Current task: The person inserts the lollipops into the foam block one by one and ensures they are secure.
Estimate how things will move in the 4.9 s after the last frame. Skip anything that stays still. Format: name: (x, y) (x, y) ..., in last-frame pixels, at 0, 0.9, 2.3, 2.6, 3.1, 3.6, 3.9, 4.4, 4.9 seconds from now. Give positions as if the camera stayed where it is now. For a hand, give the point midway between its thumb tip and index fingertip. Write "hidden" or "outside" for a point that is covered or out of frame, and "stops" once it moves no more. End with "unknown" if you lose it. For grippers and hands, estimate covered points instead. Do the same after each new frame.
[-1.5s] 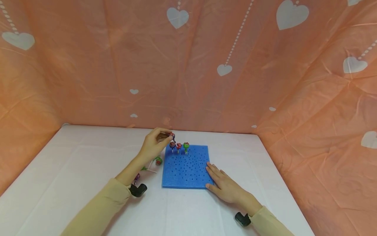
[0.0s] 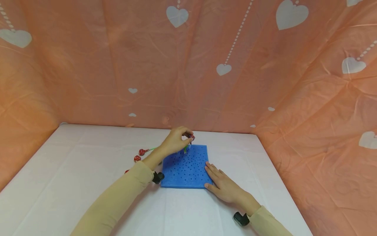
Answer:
purple lollipop: (192, 138) (192, 142) (191, 144) stops
left hand: (191, 137) (191, 142) (191, 144) (191, 140) (176, 130) (152, 131) (141, 142) (131, 162) (129, 172)

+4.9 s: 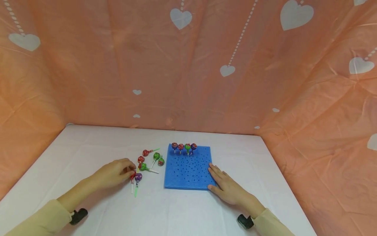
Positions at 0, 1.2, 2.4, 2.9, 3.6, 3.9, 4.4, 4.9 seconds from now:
red lollipop with pale stick: (133, 174) (132, 172) (147, 158) (162, 152) (181, 146) (191, 144) (198, 142) (199, 142)
left hand: (133, 172) (132, 171) (146, 159) (161, 154) (181, 147) (190, 145) (197, 144) (199, 143)

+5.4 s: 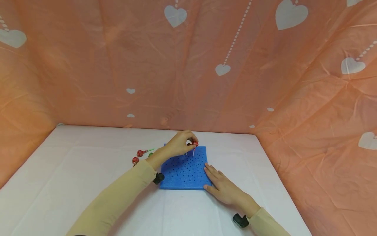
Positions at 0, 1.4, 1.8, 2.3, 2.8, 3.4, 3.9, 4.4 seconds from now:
left hand: (195, 145) (195, 149) (195, 145) (182, 134) (156, 134) (135, 163) (133, 177) (133, 179)

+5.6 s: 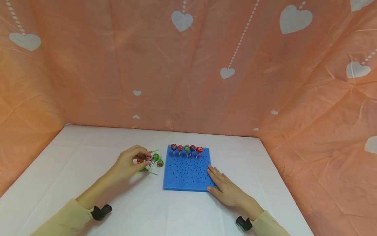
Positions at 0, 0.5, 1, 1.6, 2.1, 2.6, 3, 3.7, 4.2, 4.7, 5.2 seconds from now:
purple lollipop with green stick: (148, 159) (161, 149) (170, 149) (172, 150) stops
left hand: (148, 161) (160, 151) (169, 151) (172, 152) (173, 154) (173, 155) (172, 152) (147, 145) (137, 154) (140, 160) (140, 160)

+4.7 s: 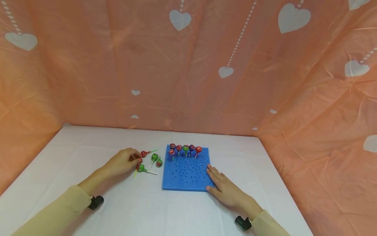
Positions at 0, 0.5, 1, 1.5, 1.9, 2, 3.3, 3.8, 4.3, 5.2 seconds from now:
red lollipop with yellow-green stick: (140, 161) (139, 160) (136, 154) (137, 149) (144, 146) (147, 146) (177, 148) (177, 149) (177, 151) (178, 154)
left hand: (139, 160) (139, 160) (135, 156) (134, 150) (141, 147) (144, 147) (175, 149) (176, 151) (176, 152) (176, 155)

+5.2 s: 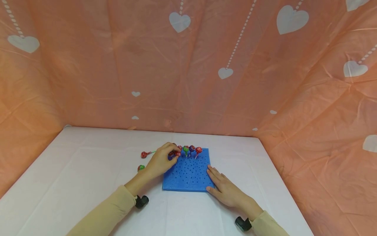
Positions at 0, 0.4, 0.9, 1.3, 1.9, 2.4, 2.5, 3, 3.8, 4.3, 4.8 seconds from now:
green lollipop with white stick: (141, 168) (141, 168) (141, 168) (141, 168) (141, 168) (142, 169) (142, 169) (141, 168) (150, 159) (162, 154) (174, 152)
left hand: (177, 155) (177, 154) (169, 149) (151, 148) (140, 163) (141, 170) (141, 170) (140, 170) (150, 160) (162, 155) (174, 153)

